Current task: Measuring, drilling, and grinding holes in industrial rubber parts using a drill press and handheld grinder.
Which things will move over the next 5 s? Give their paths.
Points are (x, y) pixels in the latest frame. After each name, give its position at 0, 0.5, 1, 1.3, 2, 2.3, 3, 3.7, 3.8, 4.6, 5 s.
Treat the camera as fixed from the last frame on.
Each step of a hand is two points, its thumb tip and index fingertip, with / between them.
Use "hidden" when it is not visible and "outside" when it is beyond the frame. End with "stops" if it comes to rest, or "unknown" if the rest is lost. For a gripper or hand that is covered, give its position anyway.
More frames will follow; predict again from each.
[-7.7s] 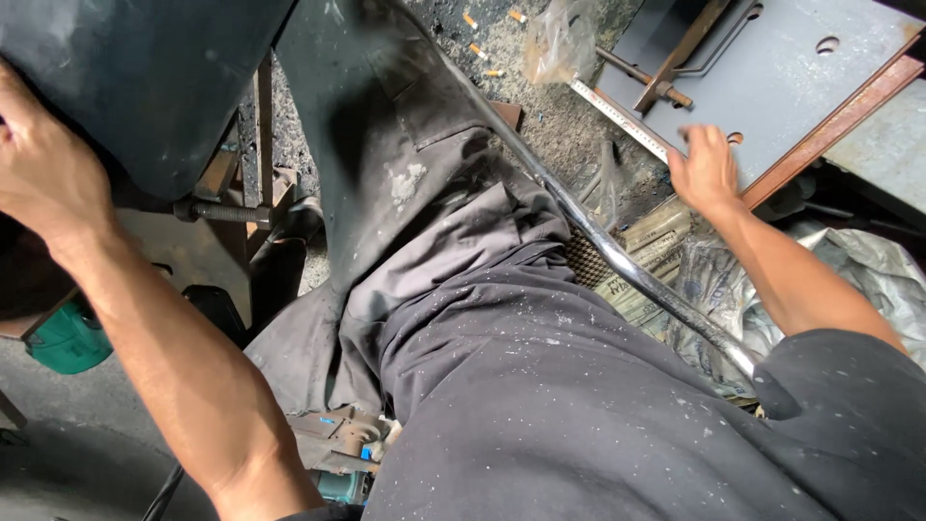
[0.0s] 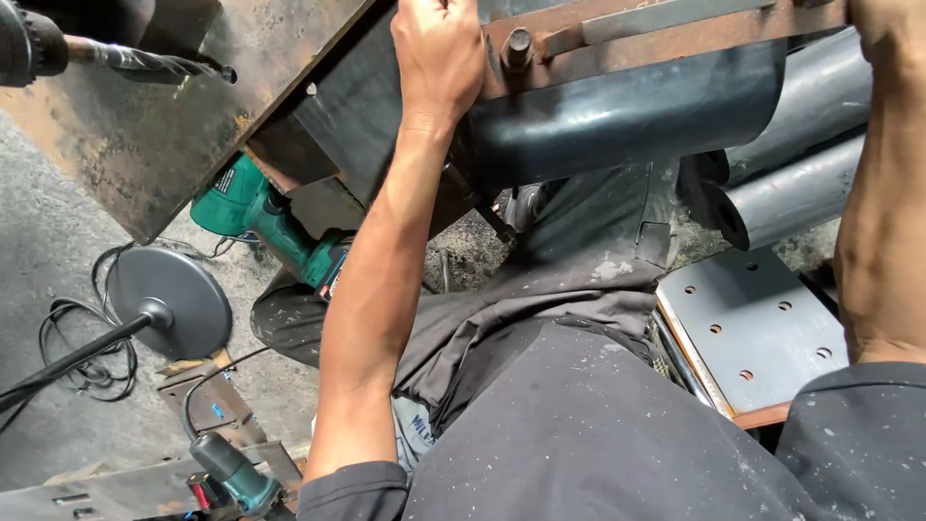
black rubber block: (622, 104) (610, 116) (685, 65) outside outside outside outside outside outside outside outside
rusty steel jig with handle and two pins: (658, 36) (640, 40) outside outside outside outside outside outside outside outside outside
left hand: outside/(454, 4) outside/(448, 0) outside outside outside outside outside outside outside outside outside

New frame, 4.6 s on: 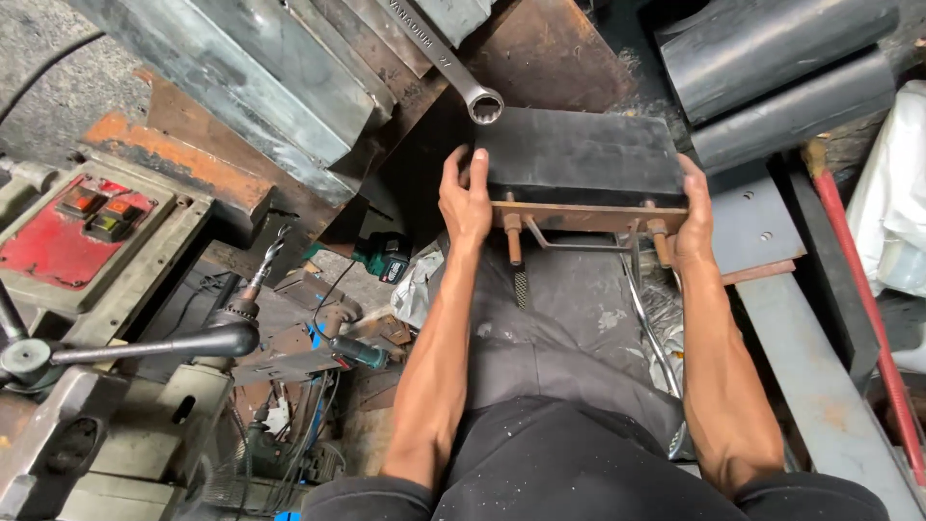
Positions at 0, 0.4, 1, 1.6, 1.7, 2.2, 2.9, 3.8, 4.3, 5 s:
black rubber block: (576, 156) (583, 151) (595, 153) (579, 187) (575, 190) (550, 207) (526, 182) (520, 191) (526, 183) (544, 183)
rusty steel jig with handle and two pins: (584, 219) (595, 208) (598, 203) (597, 238) (593, 237) (540, 261) (520, 236) (520, 236) (526, 234) (541, 231)
left hand: (478, 152)/(465, 146) (503, 136)/(496, 130) (516, 142)/(512, 139) (537, 214)/(498, 185) (524, 218)/(488, 191) (440, 208)/(445, 195) (402, 223)/(422, 206) (444, 244)/(419, 233) (448, 233)/(404, 215) (462, 272)/(455, 259)
right hand: (695, 172)/(676, 151) (702, 173)/(666, 158) (697, 184)/(675, 178) (667, 186)/(649, 172) (664, 187)/(648, 171) (637, 228)/(643, 210) (620, 174)/(623, 162) (584, 234)/(611, 207) (582, 236)/(617, 203) (522, 262)/(559, 261)

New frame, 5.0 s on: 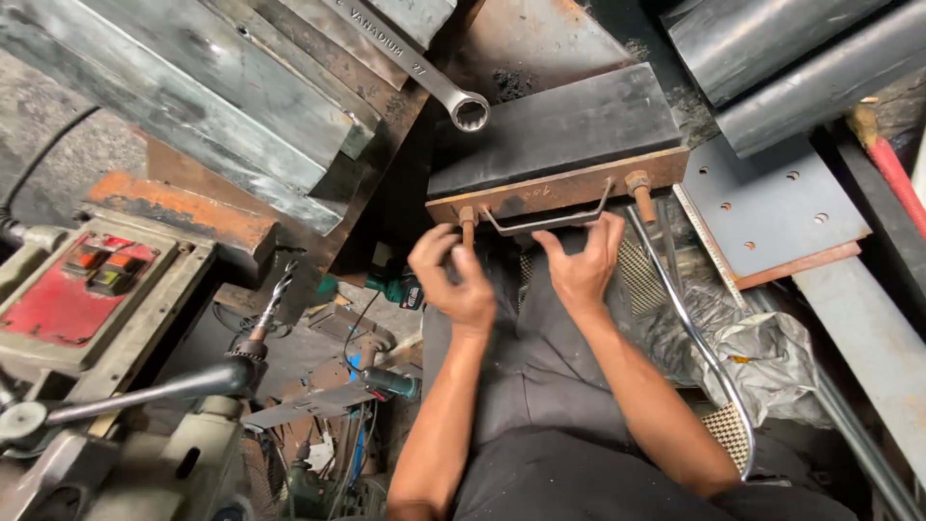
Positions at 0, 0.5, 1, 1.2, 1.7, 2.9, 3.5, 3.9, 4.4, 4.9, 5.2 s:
black rubber block: (553, 137) (609, 121) (611, 121) (600, 137) (582, 94) (567, 101) (569, 104) (570, 82) (563, 68) (568, 69) (579, 41)
rusty steel jig with handle and two pins: (557, 191) (608, 181) (613, 179) (606, 196) (606, 158) (584, 162) (607, 168) (610, 163) (607, 125) (608, 117) (600, 121)
left hand: (469, 240)/(460, 227) (688, 228)/(639, 234) (679, 223)/(633, 232) (631, 210)/(598, 223) (566, 139)/(559, 90) (585, 109)/(564, 74) (573, 99)/(565, 83) (582, 91)/(555, 86) (600, 92)/(570, 29) (601, 90)/(575, 31) (608, 79)/(577, 25)
right hand: (542, 229)/(582, 221) (639, 191)/(645, 191) (638, 182)/(670, 167) (636, 207)/(663, 191) (651, 177)/(591, 175) (596, 164)/(575, 213) (601, 182)/(584, 229) (608, 175)/(585, 226) (624, 113)/(588, 179) (621, 110)/(593, 164) (532, 196)/(546, 185)

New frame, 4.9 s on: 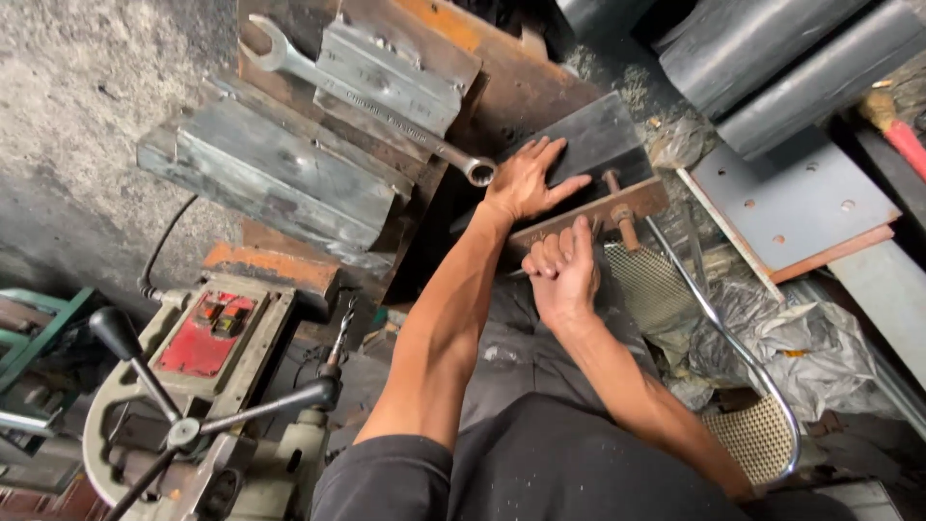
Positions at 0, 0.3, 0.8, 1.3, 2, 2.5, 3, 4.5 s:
black rubber block: (557, 162) (560, 149) (576, 168) (580, 165) (587, 155) (560, 182) (443, 256) (464, 279)
rusty steel jig with handle and two pins: (576, 221) (578, 214) (592, 245) (594, 236) (586, 235) (565, 250) (467, 292) (551, 459)
left hand: (582, 181)/(559, 135) (582, 180)/(556, 139) (624, 282)/(589, 262) (627, 247)/(593, 258) (617, 244)/(588, 253) (613, 260)/(584, 256) (501, 322)/(488, 310) (480, 236)/(457, 223)
right hand: (587, 212)/(571, 251) (534, 268)/(545, 258) (525, 191)/(536, 173) (535, 182)/(549, 190) (525, 180)/(538, 186) (523, 227)/(517, 201) (469, 341)/(462, 329) (515, 475)/(542, 462)

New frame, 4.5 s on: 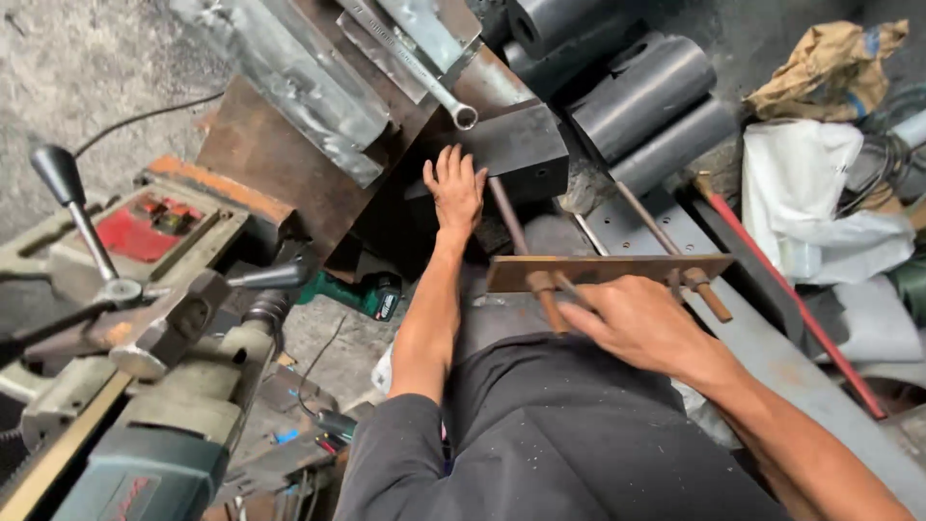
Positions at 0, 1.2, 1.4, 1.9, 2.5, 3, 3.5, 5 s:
black rubber block: (495, 159) (492, 148) (490, 166) hidden hidden hidden hidden (444, 212)
rusty steel jig with handle and two pins: (608, 272) (658, 273) (657, 277) (639, 246) (658, 290) stops
teal and black die grinder: (339, 426) (339, 426) (339, 426) (339, 426) (339, 426) (339, 426) (340, 427) (537, 357)
left hand: (482, 166)/(465, 148) (475, 150)/(466, 133) (460, 158)/(454, 138) (355, 333)/(342, 327) (392, 387)/(385, 385) (359, 441)/(348, 452) (360, 423)/(341, 439) (501, 368)/(492, 345)
right hand: (564, 307)/(581, 308) (641, 306)/(652, 309) (643, 312)/(653, 311) (637, 274)/(646, 264) (657, 273)/(658, 261) (643, 230)/(640, 217) (623, 286)/(627, 274) (607, 316)/(606, 318)

